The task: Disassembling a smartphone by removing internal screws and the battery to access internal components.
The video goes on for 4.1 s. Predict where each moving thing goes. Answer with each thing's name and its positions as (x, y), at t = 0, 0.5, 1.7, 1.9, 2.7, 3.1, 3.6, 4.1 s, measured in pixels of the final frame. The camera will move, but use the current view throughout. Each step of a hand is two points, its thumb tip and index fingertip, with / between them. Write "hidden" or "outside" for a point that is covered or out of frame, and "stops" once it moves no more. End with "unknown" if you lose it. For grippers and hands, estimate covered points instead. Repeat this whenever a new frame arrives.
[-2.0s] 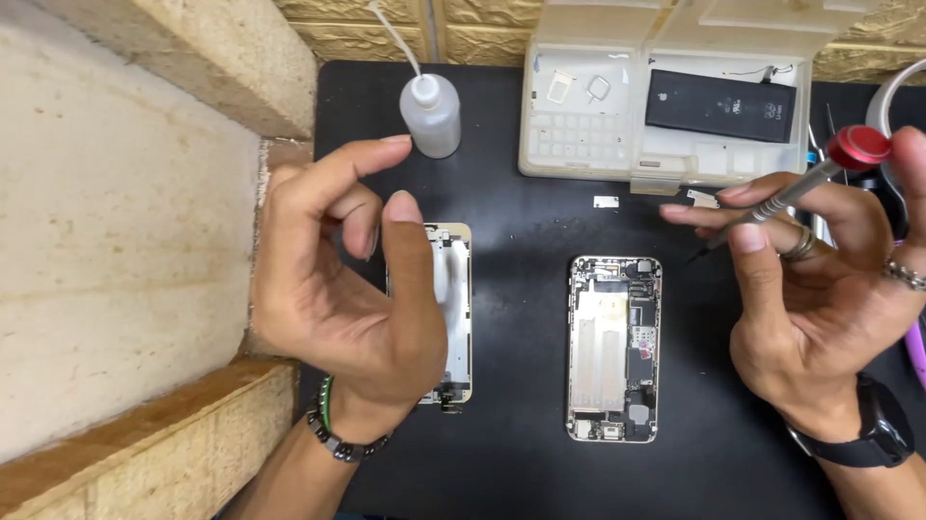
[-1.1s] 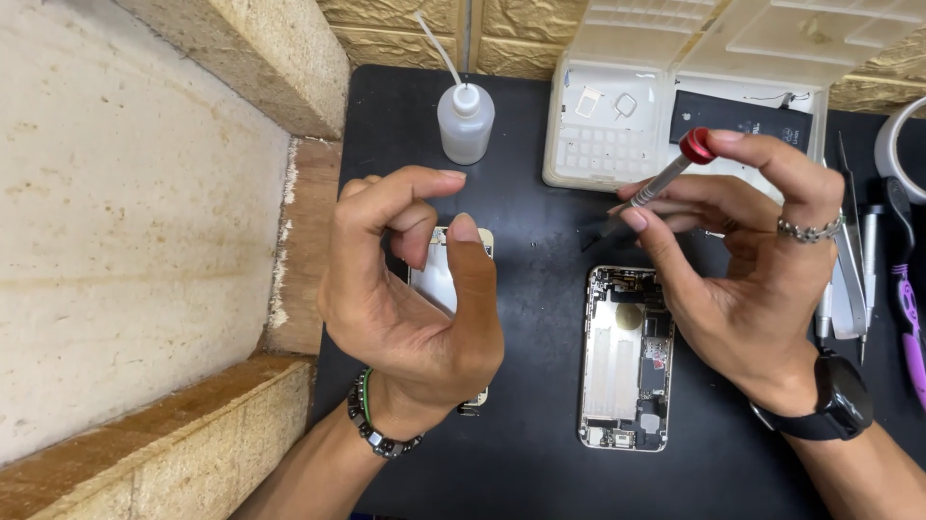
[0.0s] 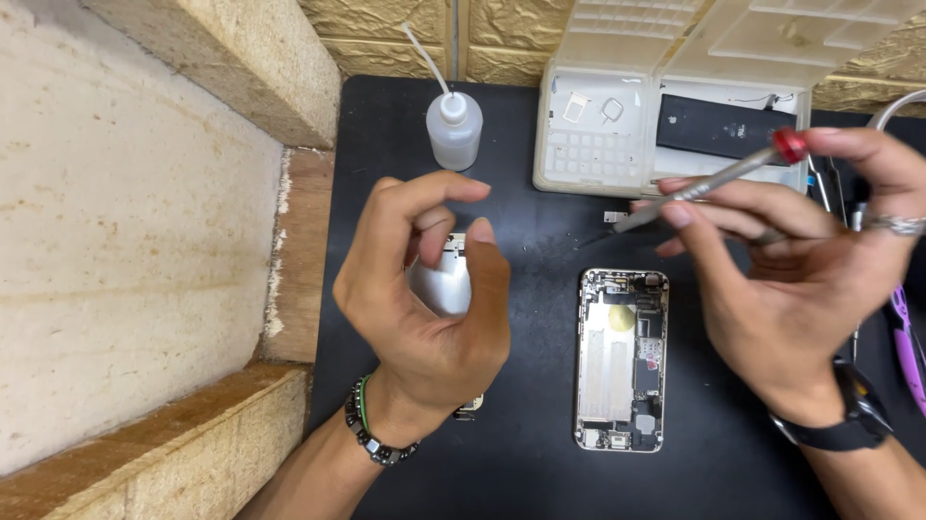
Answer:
silver screwdriver with red cap: (694, 192) (795, 236) (742, 248) (742, 248) (738, 269) (733, 272) stops
left hand: (476, 220)/(480, 198) (555, 306)/(608, 281) (557, 306)/(605, 286) (557, 306)/(605, 286) (558, 306)/(606, 287) (556, 307)/(600, 290) (556, 304)/(595, 291) (559, 304)/(590, 291)
right hand: (669, 201)/(814, 149) (763, 235)/(901, 204) (703, 256)/(847, 236) (703, 256)/(841, 235) (697, 263)/(747, 286) (690, 267)/(726, 297) (690, 270)/(792, 249) (687, 275)/(778, 259)

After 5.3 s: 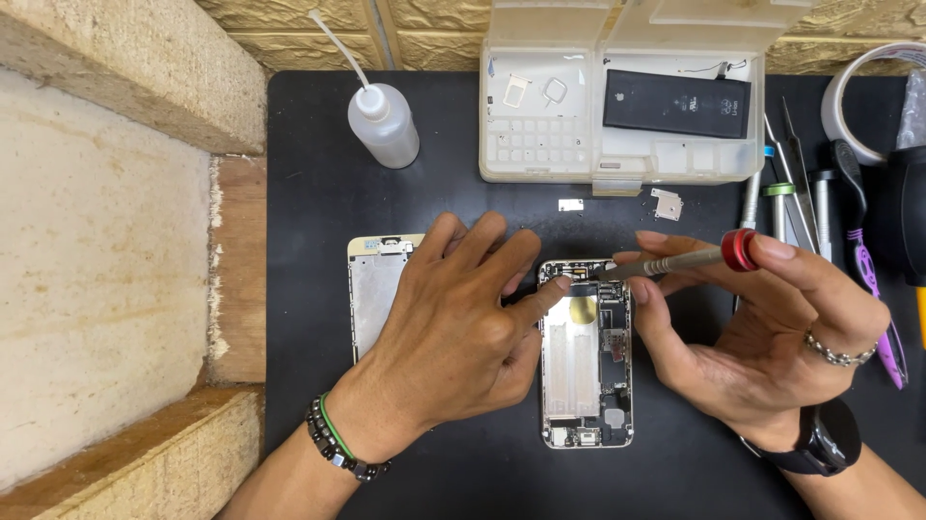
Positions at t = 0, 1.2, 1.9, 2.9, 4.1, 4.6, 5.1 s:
silver screwdriver with red cap: (674, 263) (672, 277) (695, 233) (672, 279) (668, 273) stops
right hand: (642, 262)/(730, 246) (622, 279)/(767, 267) (649, 242)/(792, 204) (616, 279)/(762, 274) (605, 278)/(741, 225) (634, 272)/(749, 243) (614, 283)/(751, 247)

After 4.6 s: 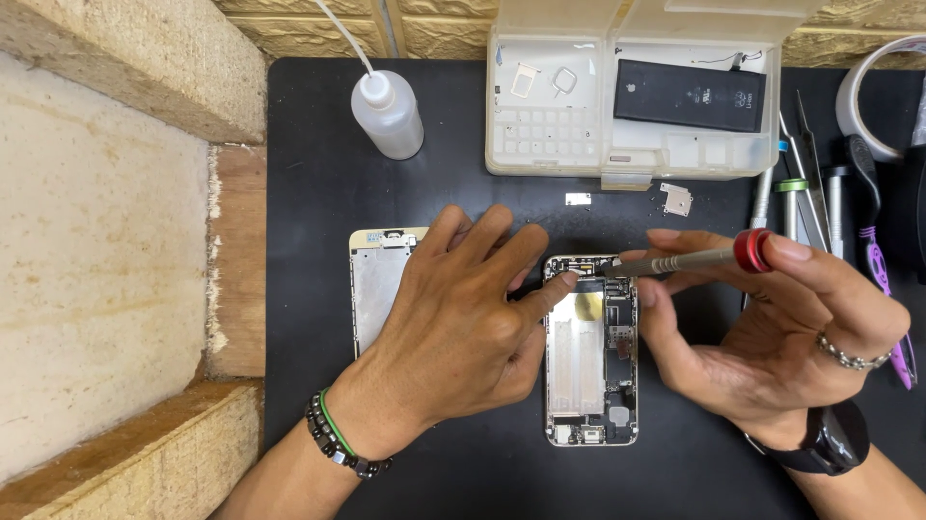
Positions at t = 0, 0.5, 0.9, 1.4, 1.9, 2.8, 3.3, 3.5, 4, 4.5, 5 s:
silver screwdriver with red cap: (680, 261) (679, 268) (679, 267) (672, 270) (673, 270) (668, 267) (671, 276) (662, 274) (679, 261) (719, 244) (716, 223)
left hand: (516, 302)/(564, 278) (519, 301)/(570, 275) (517, 300)/(563, 280) (520, 300)/(566, 275) (515, 298)/(563, 277) (512, 299)/(563, 282) (517, 301)/(566, 279) (517, 296)/(549, 286) (517, 296)/(549, 289) (500, 290)/(542, 286) (320, 251)/(219, 208)
right hand: (643, 267)/(768, 238) (624, 279)/(771, 243) (643, 271)/(760, 237) (639, 270)/(763, 259) (632, 276)/(757, 240) (641, 273)/(744, 236) (627, 285)/(764, 286) (643, 285)/(733, 257) (631, 282)/(766, 238) (668, 238)/(833, 213) (674, 238)/(817, 129)

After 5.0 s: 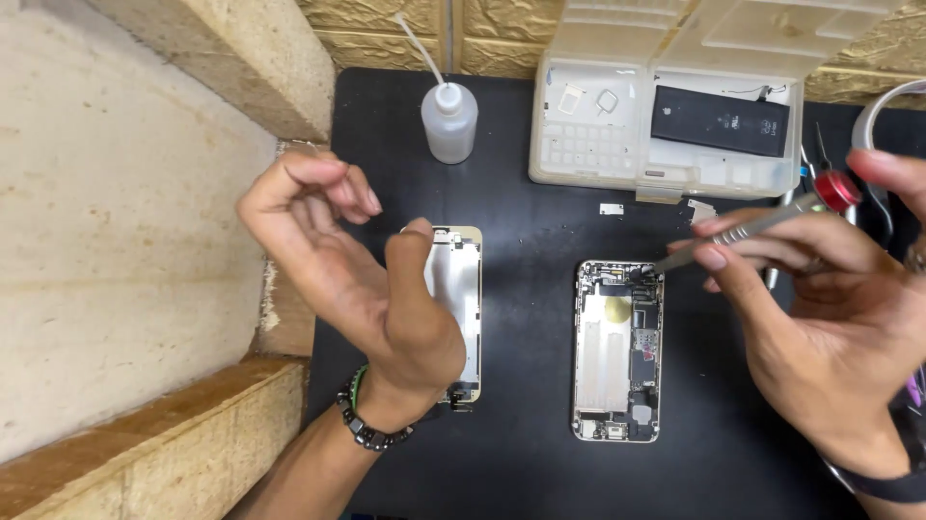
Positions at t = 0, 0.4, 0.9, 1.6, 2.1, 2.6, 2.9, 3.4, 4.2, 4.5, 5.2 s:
silver screwdriver with red cap: (750, 230) (605, 169) (591, 177) (731, 196) (736, 239) (728, 243) (725, 242) (723, 243) (725, 245) (725, 244) (767, 231)
left hand: (411, 229)/(341, 184) (392, 219)/(340, 171) (391, 223)/(346, 177) (534, 264)/(582, 202) (631, 309)/(630, 274) (625, 309)/(620, 284) (623, 303)/(618, 291) (619, 305)/(618, 287) (615, 297)/(612, 289) (617, 296)/(615, 285) (608, 346)/(621, 289)
right hand: (708, 243)/(844, 150) (583, 181)/(688, 117) (567, 193)/(664, 129) (723, 195)/(837, 148) (727, 238)/(845, 198) (720, 242)/(832, 203) (716, 243)/(830, 204) (711, 244)/(829, 206) (709, 248)/(832, 210) (706, 247)/(831, 209) (725, 234)/(881, 204)

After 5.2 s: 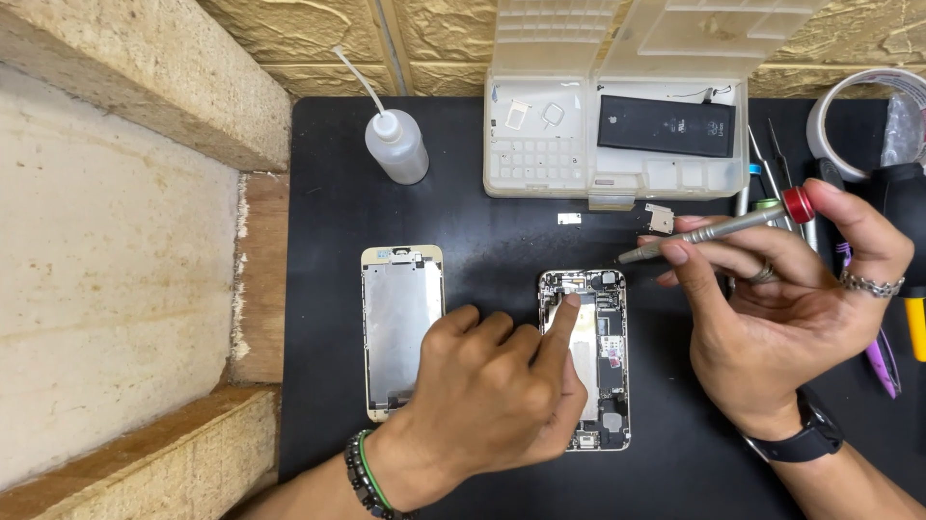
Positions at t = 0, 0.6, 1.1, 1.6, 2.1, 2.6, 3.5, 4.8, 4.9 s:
silver screwdriver with red cap: (712, 233) (663, 275) (653, 276) (656, 272) (660, 260) (658, 251) (655, 248) (636, 273) (634, 272)
right hand: (676, 237)/(814, 202) (618, 281)/(708, 260) (609, 281)/(694, 260) (610, 279)/(697, 256) (619, 261)/(705, 232) (618, 255)/(737, 219) (617, 254)/(738, 216) (591, 279)/(700, 248) (608, 281)/(699, 249)

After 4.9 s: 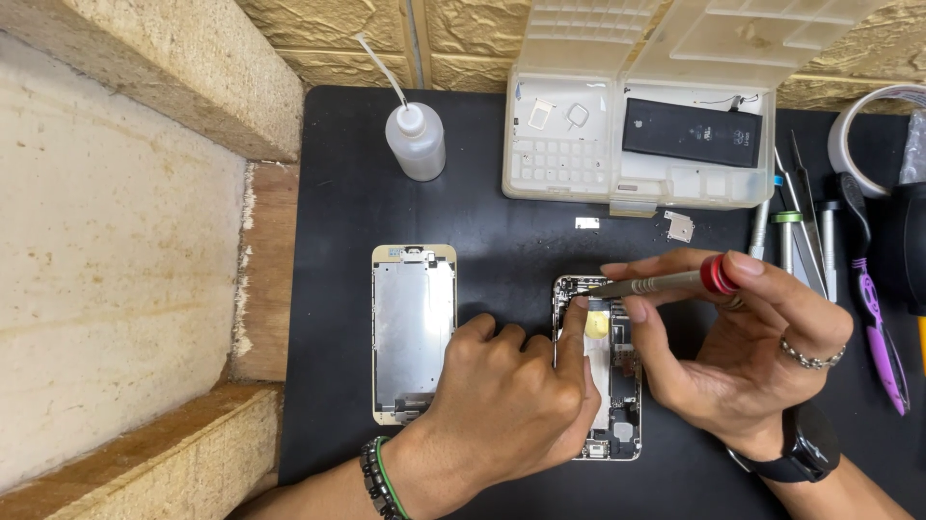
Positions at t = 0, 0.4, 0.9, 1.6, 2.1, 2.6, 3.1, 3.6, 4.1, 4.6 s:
silver screwdriver with red cap: (663, 283) (658, 289) (650, 285) (649, 287) (647, 287) (637, 299) (678, 267) (673, 270) (657, 283) (647, 292)
right hand: (631, 290)/(738, 263) (618, 295)/(721, 265) (594, 301)/(720, 273) (604, 288)/(721, 278) (600, 291)/(716, 279) (597, 316)/(683, 281) (646, 262)/(767, 230) (628, 275)/(745, 239) (615, 292)/(729, 261) (600, 295)/(720, 280)

